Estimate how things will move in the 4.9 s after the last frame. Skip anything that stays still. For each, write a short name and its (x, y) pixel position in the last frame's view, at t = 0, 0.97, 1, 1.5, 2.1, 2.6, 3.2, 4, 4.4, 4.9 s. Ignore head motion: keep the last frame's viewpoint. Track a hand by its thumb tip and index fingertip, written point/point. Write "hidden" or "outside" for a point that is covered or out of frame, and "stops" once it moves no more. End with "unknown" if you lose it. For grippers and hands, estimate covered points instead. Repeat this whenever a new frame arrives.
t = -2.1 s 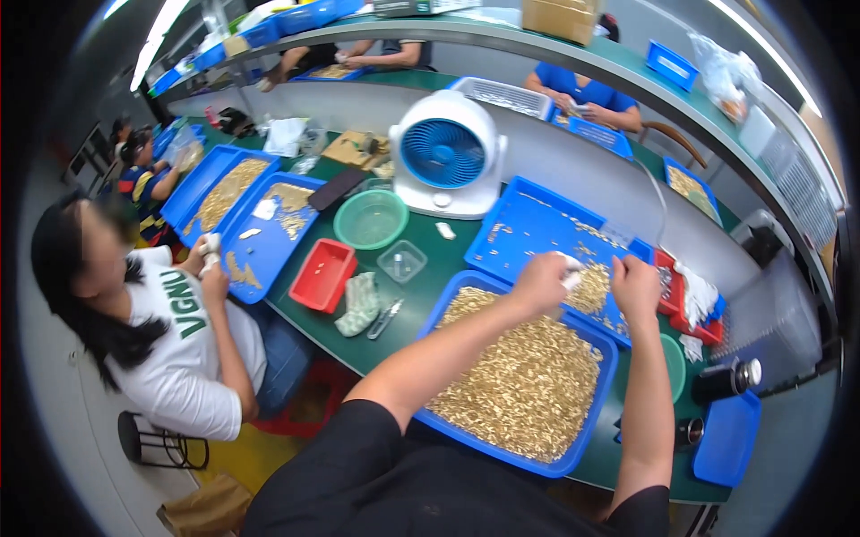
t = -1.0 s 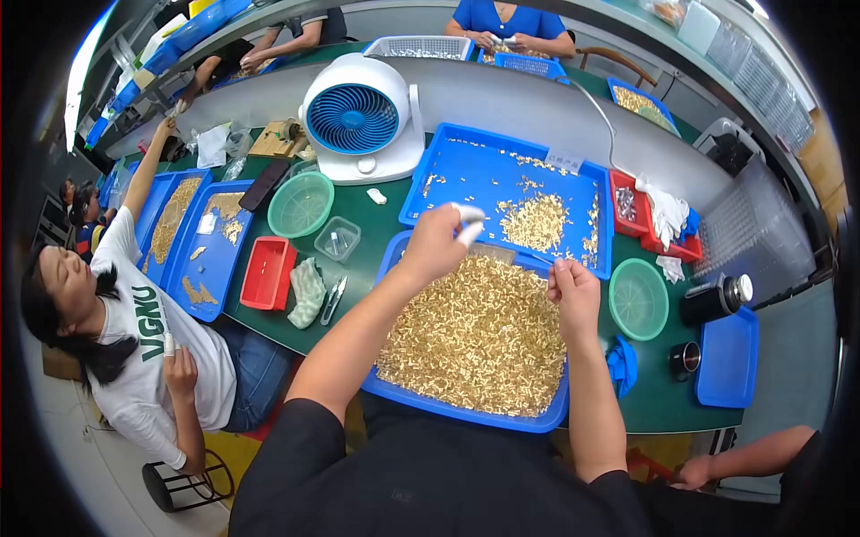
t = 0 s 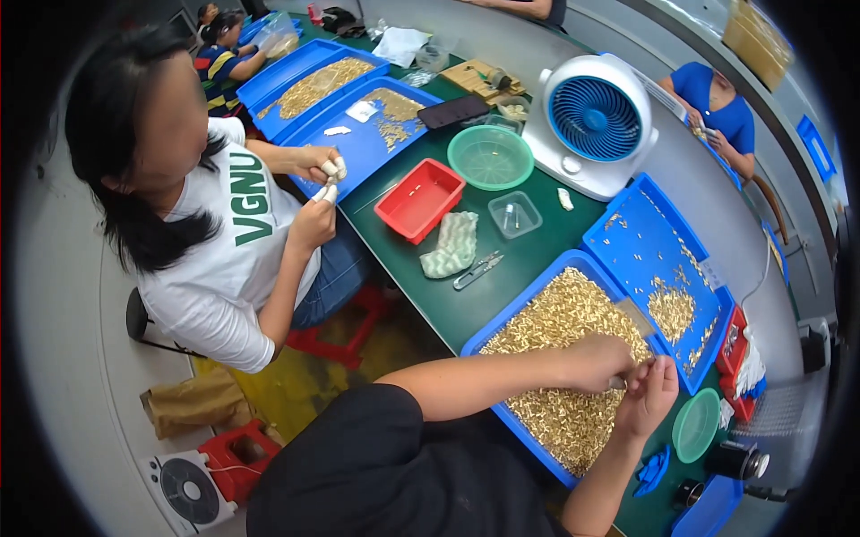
left hand: (614, 381)/(612, 376) (646, 351)/(643, 350) (646, 350)/(644, 350) (648, 345)/(644, 348) (633, 348)/(634, 346) (635, 351)/(631, 352) (635, 353)/(629, 355) (633, 363)/(634, 357) (645, 362)/(645, 355) (599, 396)/(598, 393)
right hand: (660, 359)/(653, 361) (664, 370)/(658, 376) (665, 370)/(659, 376) (670, 369)/(664, 375) (651, 367)/(647, 374) (646, 375)/(647, 379) (650, 377)/(649, 376) (648, 377)/(645, 377) (654, 369)/(643, 375) (674, 368)/(664, 371)

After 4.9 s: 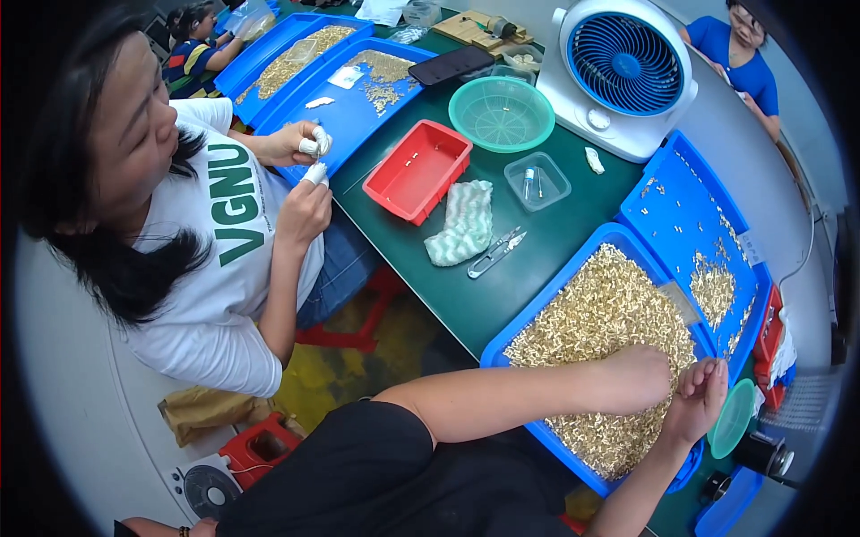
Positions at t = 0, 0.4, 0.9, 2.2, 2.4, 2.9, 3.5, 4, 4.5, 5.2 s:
left hand: (638, 395)/(637, 392) (677, 369)/(668, 365) (698, 350)/(696, 345) (639, 390)/(640, 383) (642, 385)/(644, 384) (693, 327)/(685, 331) (695, 346)/(692, 339) (684, 345)/(683, 339) (685, 362)/(678, 351) (640, 378)/(639, 376)
right hand: (721, 365)/(711, 368) (724, 366)/(715, 367) (708, 369)/(703, 370) (723, 360)/(713, 366) (721, 360)/(710, 363) (718, 363)/(709, 363) (708, 361)/(703, 366) (702, 362)/(698, 366) (697, 359)/(688, 368) (718, 357)/(708, 362)

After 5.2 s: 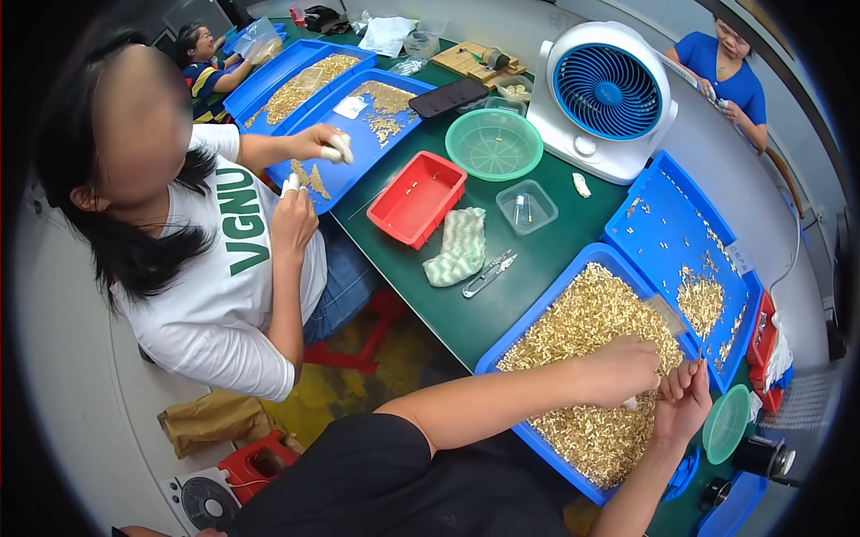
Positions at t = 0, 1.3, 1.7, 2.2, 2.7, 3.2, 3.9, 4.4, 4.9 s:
thin metal pin: (697, 360) (683, 358) (679, 359) (674, 360) (662, 363) (688, 362) (738, 313) (677, 371) (686, 376)
left hand: (629, 387)/(628, 386) (674, 347)/(674, 342) (670, 346)/(673, 343) (662, 347)/(665, 343) (649, 354)/(655, 345) (657, 357)/(659, 343) (660, 360)/(657, 348) (617, 389)/(621, 387) (666, 364)/(662, 359)
right hand: (705, 363)/(696, 368) (689, 368)/(685, 373) (688, 368)/(684, 372) (681, 364)/(673, 369) (675, 362)/(660, 374) (700, 360)/(683, 374) (742, 317)/(739, 334) (688, 376)/(681, 378) (694, 382)/(687, 385)

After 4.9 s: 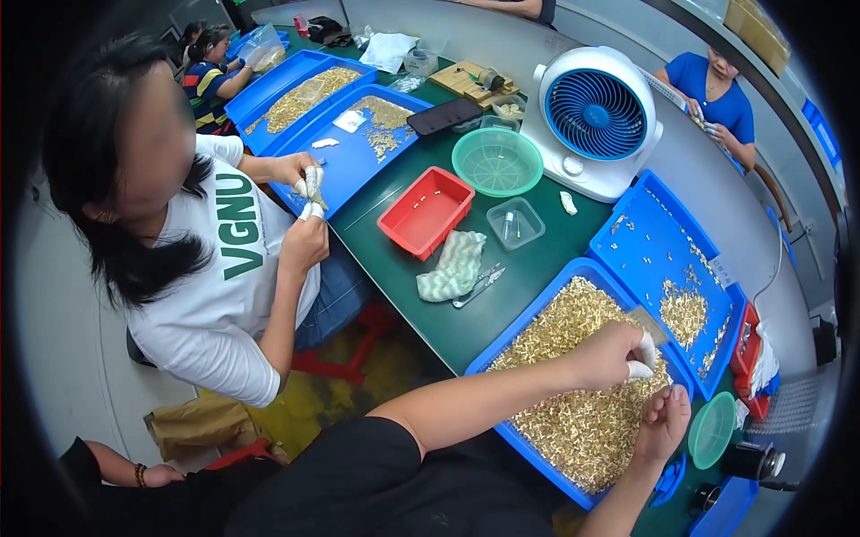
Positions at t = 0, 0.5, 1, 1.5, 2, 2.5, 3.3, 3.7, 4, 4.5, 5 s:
thin metal pin: (669, 384) (667, 382) (667, 383) (668, 383) (667, 383) (666, 392) (670, 387) (659, 385) (648, 382) (642, 381) hidden
left hand: (648, 371)/(645, 367) (656, 369)/(658, 364) (656, 376)/(655, 370) (659, 372)/(658, 369) (658, 372)/(657, 367) (654, 388)/(644, 382) (644, 383)/(641, 378) (649, 374)/(655, 369) (641, 370)/(644, 365) (636, 370)/(634, 368) (638, 387)/(629, 382)
right hand: (677, 389)/(670, 392) (667, 388)/(662, 394) (670, 389)/(665, 390) (669, 389)/(663, 392) (667, 389)/(661, 394) (658, 389)/(652, 394) (679, 388)/(673, 393) (669, 388)/(662, 394) (656, 386)/(648, 393) (647, 383)/(636, 392) (642, 387)/(633, 397)

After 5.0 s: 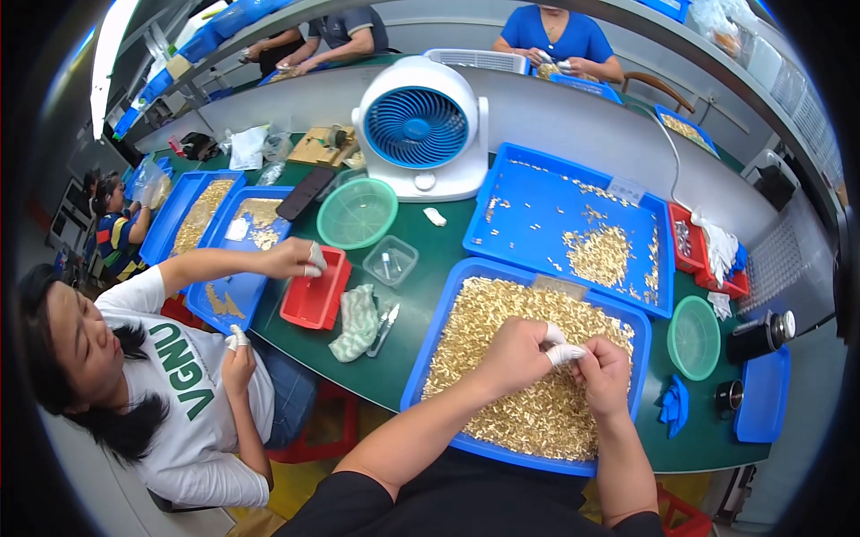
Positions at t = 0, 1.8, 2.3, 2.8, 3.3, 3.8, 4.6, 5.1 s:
thin metal pin: hidden (570, 340) (565, 343) (570, 340) (566, 344) (590, 331) (575, 334) (573, 338)
left hand: (573, 348)/(562, 347) (554, 338)/(560, 328) (543, 342)/(552, 335) (554, 342)/(558, 335) (560, 347)/(561, 339) (561, 376)/(567, 344) (549, 333)/(552, 321) (552, 341)/(559, 331)
right hand: (579, 345)/(577, 358) (585, 339)/(581, 352) (578, 340)/(578, 354) (586, 336)/(582, 351) (576, 339)/(574, 355) (599, 326)/(591, 344) (593, 326)/(582, 344) (591, 330)/(581, 347)

